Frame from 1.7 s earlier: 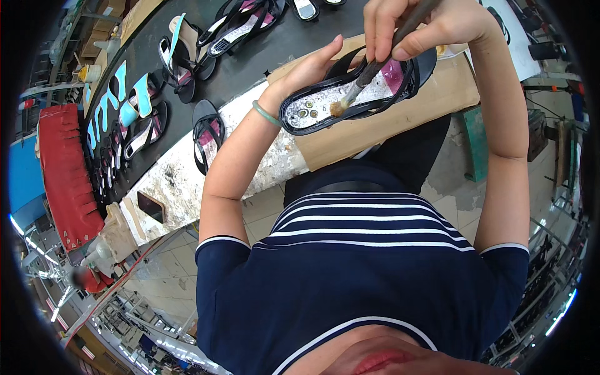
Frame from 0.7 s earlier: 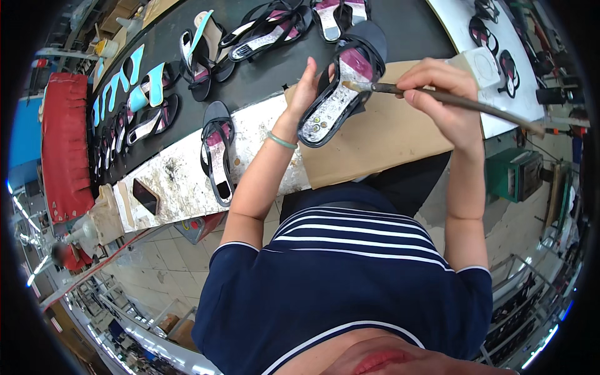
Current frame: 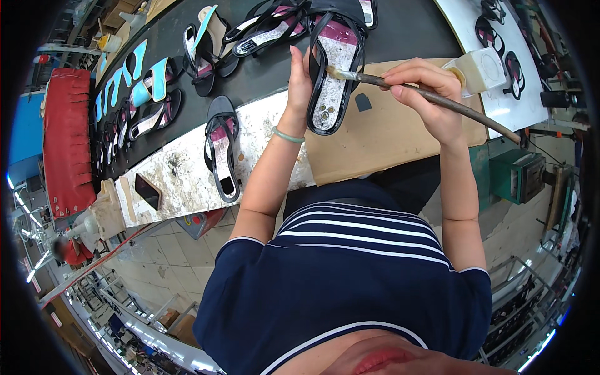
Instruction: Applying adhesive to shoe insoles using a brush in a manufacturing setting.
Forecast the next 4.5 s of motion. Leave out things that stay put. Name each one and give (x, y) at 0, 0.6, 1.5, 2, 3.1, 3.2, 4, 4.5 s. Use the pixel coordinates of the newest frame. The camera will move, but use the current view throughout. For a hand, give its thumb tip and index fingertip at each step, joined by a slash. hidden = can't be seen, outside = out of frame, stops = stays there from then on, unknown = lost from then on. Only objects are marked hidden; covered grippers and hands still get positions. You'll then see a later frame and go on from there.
long-handled glue brush: (427, 95) (412, 115) (416, 112) (481, 70) (314, 59) (317, 65) (357, 78) (372, 78)
black strappy sandal: (335, 64) (329, 61) (339, 65) (268, 59) (299, 56) (305, 55) (304, 63) (271, 69)
small black heel pad: hidden hidden hidden hidden (316, 106) (315, 106) (313, 106) (285, 110)
left hand: (291, 46)/(336, 41) (283, 45)/(325, 34) (293, 44)/(340, 41) (225, 54)/(256, 45) (237, 56)/(270, 33) (246, 53)/(278, 33) (257, 59)/(287, 43) (228, 71)/(270, 52)
right hand: (395, 89)/(391, 84) (384, 110)/(378, 105) (382, 122)/(374, 119) (472, 70)/(453, 67) (306, 107)/(311, 98) (308, 106)/(313, 98) (331, 104)/(333, 97) (355, 89)/(350, 80)

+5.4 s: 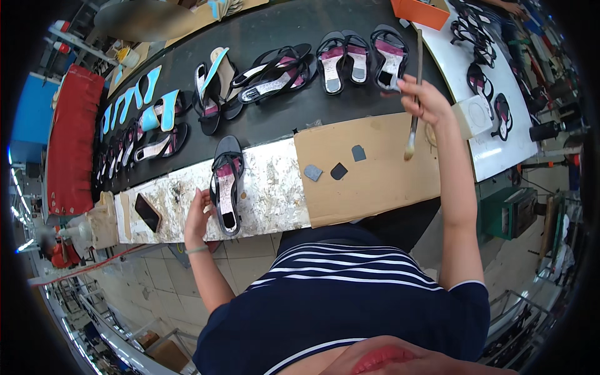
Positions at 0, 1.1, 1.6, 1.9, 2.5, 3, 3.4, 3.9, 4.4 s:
long-handled glue brush: (416, 94) (505, 135) (521, 165) (523, 162) (518, 174) (519, 153) (518, 136) (478, 31) (479, 25)
black strappy sandal: (389, 58) (389, 58) (389, 58) (402, 60) (411, 31) (184, 178) (191, 194) stops
black strappy sandal: (226, 185) (382, 44) (378, 46) (394, 35) (392, 19) (169, 168) (175, 196) stops
pair of black sandals: hidden (493, 50) (493, 50) (493, 50) (493, 50) (493, 50) (493, 50) (493, 50) (483, 38)
small black heel pad: (384, 79) (384, 79) (384, 79) (393, 75) (397, 65) hidden hidden hidden hidden
left hand: (195, 189)/(210, 191) (369, 31)/(376, 48) (361, 34)/(364, 45) (397, 50)/(386, 44) (394, 17)/(387, 16) (170, 180)/(164, 188) (167, 145)/(161, 134) (450, 60)/(449, 52) (457, 51)/(450, 32)
right hand: (398, 81)/(400, 84) (485, 133)/(480, 130) (507, 161)/(506, 154) (506, 167)/(512, 157) (503, 173)/(503, 168) (490, 153)/(489, 146) (513, 149)/(509, 152) (488, 41)/(478, 30) (486, 33)/(482, 26)

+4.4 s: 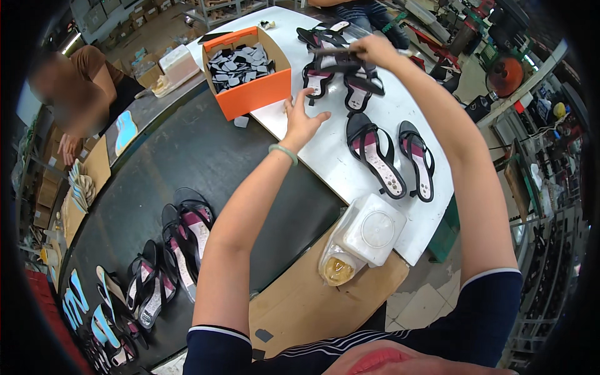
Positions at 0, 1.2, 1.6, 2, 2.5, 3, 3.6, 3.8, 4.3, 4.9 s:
long-handled glue brush: (345, 52) (310, 110) (314, 126) (358, 72) (394, 117) (434, 142) (289, 312) (429, 325) (388, 249) (390, 261)
black strappy sandal: (375, 155) (375, 155) (375, 155) (375, 155) (378, 144) (362, 206) (269, 331) (267, 332) (185, 350) (157, 336)
black strappy sandal: (416, 160) (416, 160) (416, 160) (407, 155) (398, 149) (411, 244) outside stops
pair of black sandals: (318, 80) (234, 202) stops
pair of black sandals: (356, 77) (272, 160) (282, 157) (312, 174) stops
small dark grey heel pad: (263, 335) (263, 335) (263, 335) (263, 335) (263, 335) (267, 328) (239, 337) stops
left hand: (328, 116)/(310, 92) (269, 224)/(246, 214) (260, 233)/(234, 219) (234, 266)/(225, 253) (212, 321)/(208, 309) (271, 330)/(266, 319) (239, 348)/(233, 336) (281, 355)/(245, 332) (201, 366)/(162, 355) (140, 350)/(143, 326)
right hand: (359, 57)/(350, 50) (284, 132)/(292, 125) (286, 130)/(291, 136) (365, 102)/(368, 107) (393, 138)/(402, 134) (400, 164)/(421, 159) (287, 325)/(303, 318) (402, 329)/(373, 302) (362, 255)/(362, 252) (375, 260)/(368, 261)

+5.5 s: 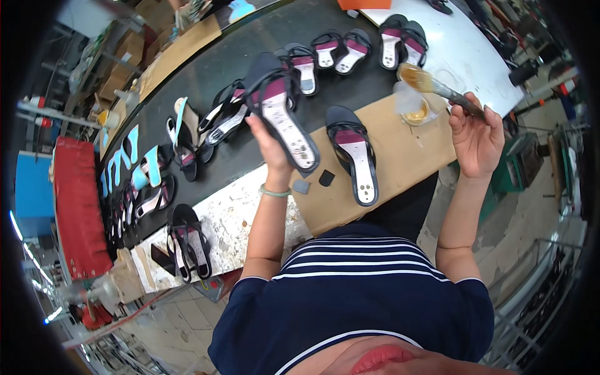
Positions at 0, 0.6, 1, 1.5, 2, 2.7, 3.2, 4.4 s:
long-handled glue brush: (459, 99) (377, 123) (354, 133) (335, 165) (333, 175) (301, 168) (327, 168) (356, 125)
black strappy sandal: (280, 114) (305, 114) (306, 114) (296, 108) (312, 120) (290, 113) (307, 107) (310, 114)
left hand: (247, 118)/(269, 99) (268, 116)/(306, 100) (272, 116)/(307, 99) (288, 114)/(294, 103) (317, 128)/(307, 111) (286, 119)/(294, 119) (310, 114)/(314, 111) (273, 117)/(304, 97)
right hand: (491, 107)/(469, 93) (348, 113)/(343, 103) (335, 117)/(330, 105) (323, 149)/(314, 134) (328, 111)/(324, 101) (460, 129)/(460, 129) (439, 139)/(433, 120) (346, 118)/(343, 109)

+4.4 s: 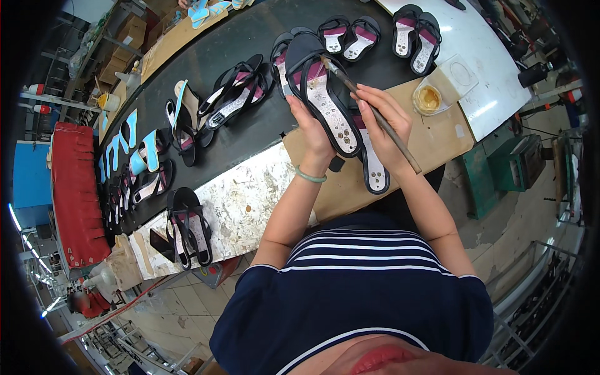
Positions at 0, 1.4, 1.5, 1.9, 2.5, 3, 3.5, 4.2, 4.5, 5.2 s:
long-handled glue brush: (372, 110) (370, 112) (370, 110) (369, 104) (378, 108) (373, 111) (365, 112) (362, 108) (356, 112) (334, 132)
black strappy sandal: (322, 96) (320, 97) (319, 97) (320, 98) (321, 98) (316, 95) (314, 94) (314, 96) (310, 95) (289, 92)
left hand: (285, 97)/(317, 78) (284, 94)/(322, 82) (283, 95)/(322, 84) (281, 95)/(318, 84) (280, 96)/(315, 83) (276, 94)/(312, 77) (278, 93)/(313, 73) (279, 93)/(318, 74) (278, 99)/(313, 77) (314, 121)/(285, 108)

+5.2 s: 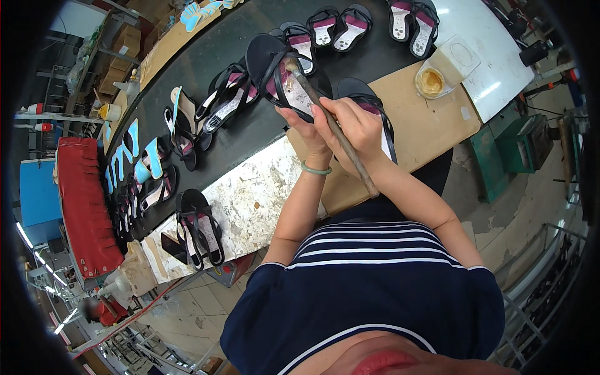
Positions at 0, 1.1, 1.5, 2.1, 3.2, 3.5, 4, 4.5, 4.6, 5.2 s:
long-handled glue brush: (333, 124) (448, 116) (484, 86) (472, 85) (404, 89) (399, 92) (392, 75) (393, 63) (393, 66) (391, 101)
black strappy sandal: (286, 86) (291, 91) (270, 97) (275, 98) (324, 84) (328, 84) (324, 88) (320, 92) (319, 92) (305, 87)
left hand: (314, 114)/(283, 103) (260, 112)/(268, 82) (236, 108)/(256, 84) (235, 109)/(251, 84) (276, 88)/(303, 66) (280, 91)/(301, 66) (271, 92)/(309, 68) (264, 97)/(305, 72) (264, 97)/(303, 72) (253, 93)/(283, 64)
right hand: (318, 110)/(326, 101) (432, 106)/(425, 106) (469, 82)/(464, 80) (477, 72)/(467, 79) (382, 79)/(378, 72) (376, 79)/(374, 73) (368, 66)/(362, 60) (363, 59)/(354, 55) (363, 63)/(354, 59) (361, 93)/(355, 91)

